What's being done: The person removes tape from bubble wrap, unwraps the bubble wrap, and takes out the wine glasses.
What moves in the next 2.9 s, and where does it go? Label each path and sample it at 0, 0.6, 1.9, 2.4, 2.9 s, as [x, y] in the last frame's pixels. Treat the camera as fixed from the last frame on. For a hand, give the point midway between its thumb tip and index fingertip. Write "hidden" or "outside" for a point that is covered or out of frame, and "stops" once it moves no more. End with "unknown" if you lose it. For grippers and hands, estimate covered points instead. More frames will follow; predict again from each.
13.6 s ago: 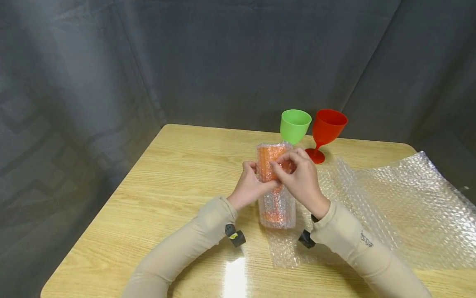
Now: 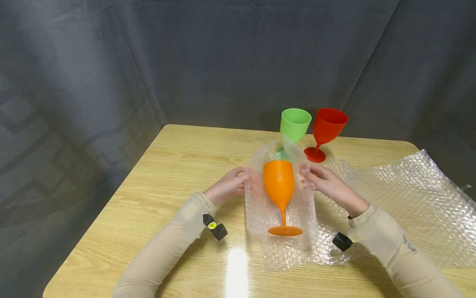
left hand: [254, 176] [253, 173] [239, 184] [232, 180] [231, 183]
right hand: [305, 170] [305, 185] [330, 199] stops

